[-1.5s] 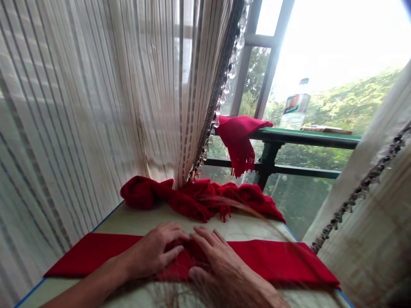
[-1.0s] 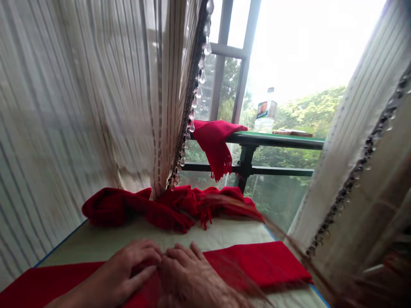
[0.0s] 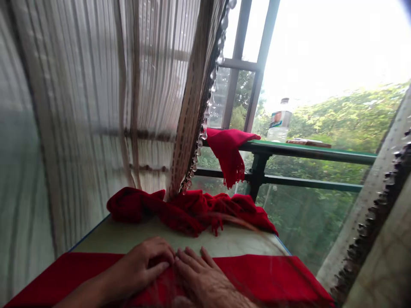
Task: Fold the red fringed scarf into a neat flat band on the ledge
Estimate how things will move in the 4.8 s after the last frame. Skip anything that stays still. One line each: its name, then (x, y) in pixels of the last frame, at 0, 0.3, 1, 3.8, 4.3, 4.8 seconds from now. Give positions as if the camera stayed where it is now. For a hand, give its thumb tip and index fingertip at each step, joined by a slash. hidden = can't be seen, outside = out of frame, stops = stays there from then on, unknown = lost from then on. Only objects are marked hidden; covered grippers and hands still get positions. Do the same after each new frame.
left hand: (167, 265)/(173, 267) (167, 265)/(174, 266) (171, 274)/(178, 274) (174, 278)/(184, 277) (177, 274)/(185, 272) (175, 273)/(185, 271)
right hand: outside/(170, 260) outside/(171, 260) (180, 302)/(175, 258) outside unknown

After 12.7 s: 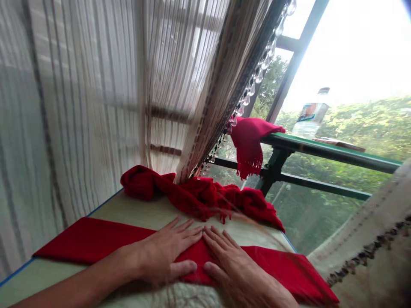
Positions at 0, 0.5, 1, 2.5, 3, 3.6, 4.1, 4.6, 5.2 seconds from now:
left hand: (194, 271)/(208, 236) (194, 286)/(210, 244) (198, 256)/(203, 230) (200, 290)/(206, 234) (199, 288)/(205, 235) (198, 289)/(205, 235) (199, 287)/(207, 237) (200, 273)/(212, 242) (202, 272)/(213, 242)
right hand: (204, 269)/(201, 233) (203, 274)/(204, 233) (202, 271)/(202, 232) (203, 286)/(203, 231) (204, 291)/(201, 233) (202, 284)/(200, 232) (212, 258)/(207, 224) (252, 214)/(240, 209) (247, 216)/(241, 210)

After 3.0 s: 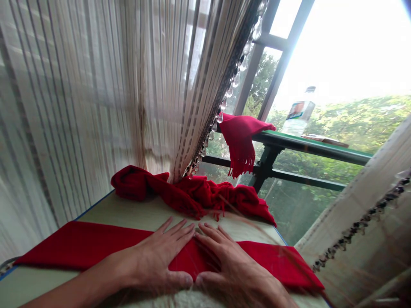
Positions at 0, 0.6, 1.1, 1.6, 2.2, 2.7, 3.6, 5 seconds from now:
left hand: (191, 286)/(198, 233) (191, 286)/(197, 233) (191, 285)/(200, 235) (192, 271)/(204, 240) (194, 270)/(206, 239) (196, 270)/(205, 239) (190, 270)/(203, 238) (182, 228)/(186, 225)
right hand: (197, 288)/(194, 231) (194, 282)/(193, 230) (204, 256)/(199, 222) (243, 210)/(233, 206) (239, 212)/(233, 207) (225, 222)/(221, 215) (220, 228)/(218, 221) (196, 258)/(194, 231)

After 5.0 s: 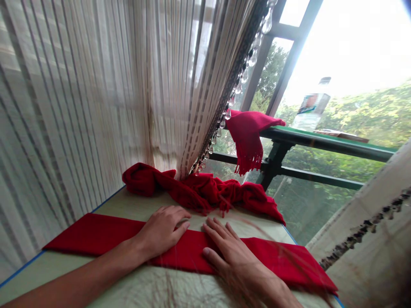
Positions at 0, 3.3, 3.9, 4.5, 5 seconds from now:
red scarf folded into a band: (191, 252) (175, 254) (197, 255) (168, 251) (144, 248)
left hand: (190, 222)/(193, 220) (143, 220)/(150, 199) (179, 244)/(182, 219) (166, 204)/(162, 209) (165, 207)/(156, 217)
right hand: (203, 251)/(201, 226) (216, 241)/(234, 251) (218, 241)/(235, 252) unknown

